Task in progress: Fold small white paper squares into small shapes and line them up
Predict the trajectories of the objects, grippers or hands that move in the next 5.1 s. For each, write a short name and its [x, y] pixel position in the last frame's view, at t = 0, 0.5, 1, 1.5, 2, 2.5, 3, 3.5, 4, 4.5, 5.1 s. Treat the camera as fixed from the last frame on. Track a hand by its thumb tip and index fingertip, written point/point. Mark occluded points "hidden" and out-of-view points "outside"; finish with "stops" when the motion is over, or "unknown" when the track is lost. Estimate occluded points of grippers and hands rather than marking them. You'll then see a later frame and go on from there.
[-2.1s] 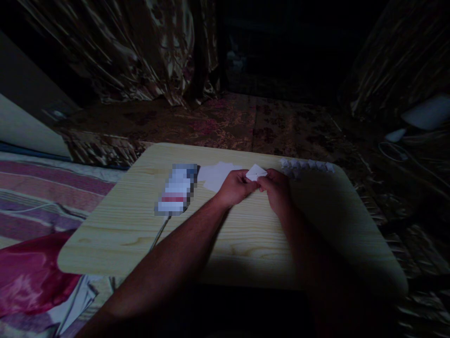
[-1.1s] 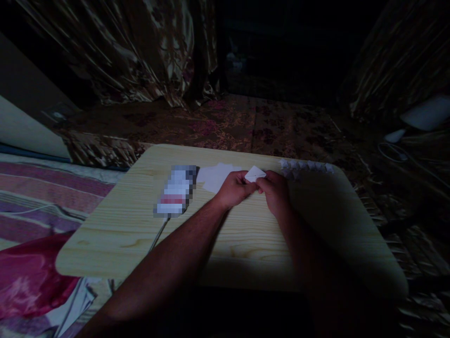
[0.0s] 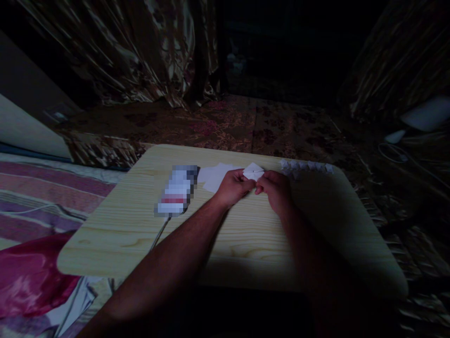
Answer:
small folded white paper square: [253, 172] [254, 173] [255, 175] [250, 184] [249, 184] [248, 187] [246, 189] [248, 189] [252, 189] stops
left hand: [256, 186]/[251, 186] [258, 187]/[255, 187] [262, 190]/[261, 190] [251, 173]/[248, 178] [251, 171]/[251, 175] [252, 175]/[250, 175] [252, 178]/[249, 177] [253, 179]/[251, 177] [254, 185]/[253, 176] stops
right hand: [259, 181]/[258, 186] [259, 183]/[260, 187] [258, 181]/[258, 183] [252, 187]/[255, 188] [256, 181]/[257, 178] [254, 183]/[251, 178] [251, 187]/[249, 185] [252, 184]/[253, 184] [255, 182]/[257, 183] stops

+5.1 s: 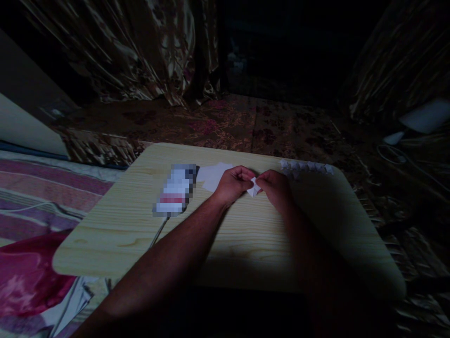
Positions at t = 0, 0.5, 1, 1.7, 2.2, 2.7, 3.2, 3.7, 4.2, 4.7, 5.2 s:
left hand: [256, 185]/[253, 177] [256, 185]/[253, 178] [256, 184]/[254, 179] [252, 176]/[250, 175] [253, 176]/[250, 176] [254, 178]/[251, 177] [253, 174]/[250, 174] [254, 173]/[251, 173] [255, 178]/[251, 173] [255, 179]/[250, 174] [254, 182]/[250, 177]

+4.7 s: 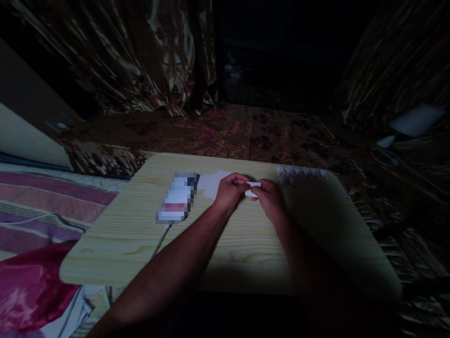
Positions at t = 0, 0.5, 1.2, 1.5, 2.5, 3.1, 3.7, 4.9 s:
small folded white paper square: [252, 189] [251, 191] [251, 188] [250, 187] [252, 191] [250, 181] stops
right hand: [250, 187]/[251, 188] [251, 187]/[252, 188] [250, 188]/[250, 189] [251, 189]/[250, 191] [252, 188]/[252, 189] [254, 184]/[255, 189] [257, 182]/[259, 182] [258, 185]/[253, 186]

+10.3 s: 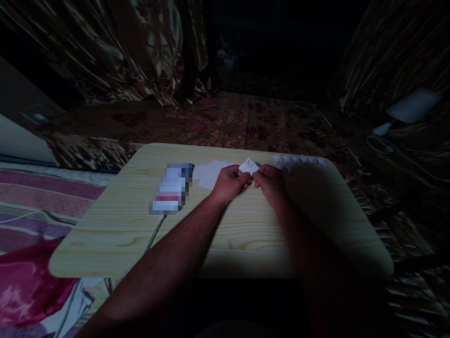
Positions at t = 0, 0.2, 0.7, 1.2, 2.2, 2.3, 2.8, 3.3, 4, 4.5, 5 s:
small folded white paper square: [249, 167] [249, 166] [250, 167] [250, 167] [253, 171] [253, 171] [251, 168] [250, 167] [249, 167] [250, 170] [250, 178]
right hand: [255, 175]/[255, 179] [255, 174]/[255, 179] [254, 176]/[253, 178] [255, 176]/[255, 179] [254, 176]/[254, 176] [254, 175]/[254, 176] [254, 175]/[256, 178] [253, 177]/[254, 180] [252, 176]/[254, 179] [253, 177]/[254, 180] [253, 172]/[255, 168]

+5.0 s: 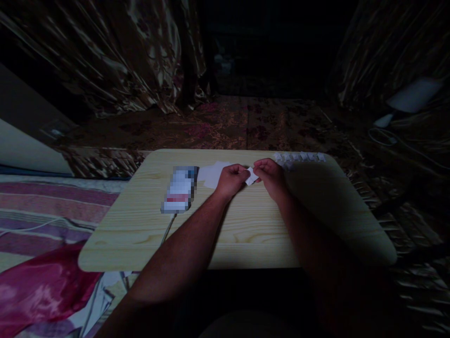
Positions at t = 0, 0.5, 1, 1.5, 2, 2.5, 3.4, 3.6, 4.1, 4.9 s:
small folded white paper square: [251, 176] [246, 169] [244, 168] [244, 174] [246, 176] [244, 187] [249, 193] stops
left hand: [251, 173]/[247, 175] [246, 166]/[243, 167] [250, 172]/[245, 166] [251, 169]/[247, 169] [250, 170]/[246, 172] [250, 179]/[248, 181] [250, 191]/[251, 190] stops
right hand: [254, 170]/[255, 166] [253, 171]/[255, 169] [250, 172]/[253, 168] [250, 173]/[253, 169] [251, 173]/[252, 169] [250, 183]/[251, 181] [253, 186]/[254, 186] stops

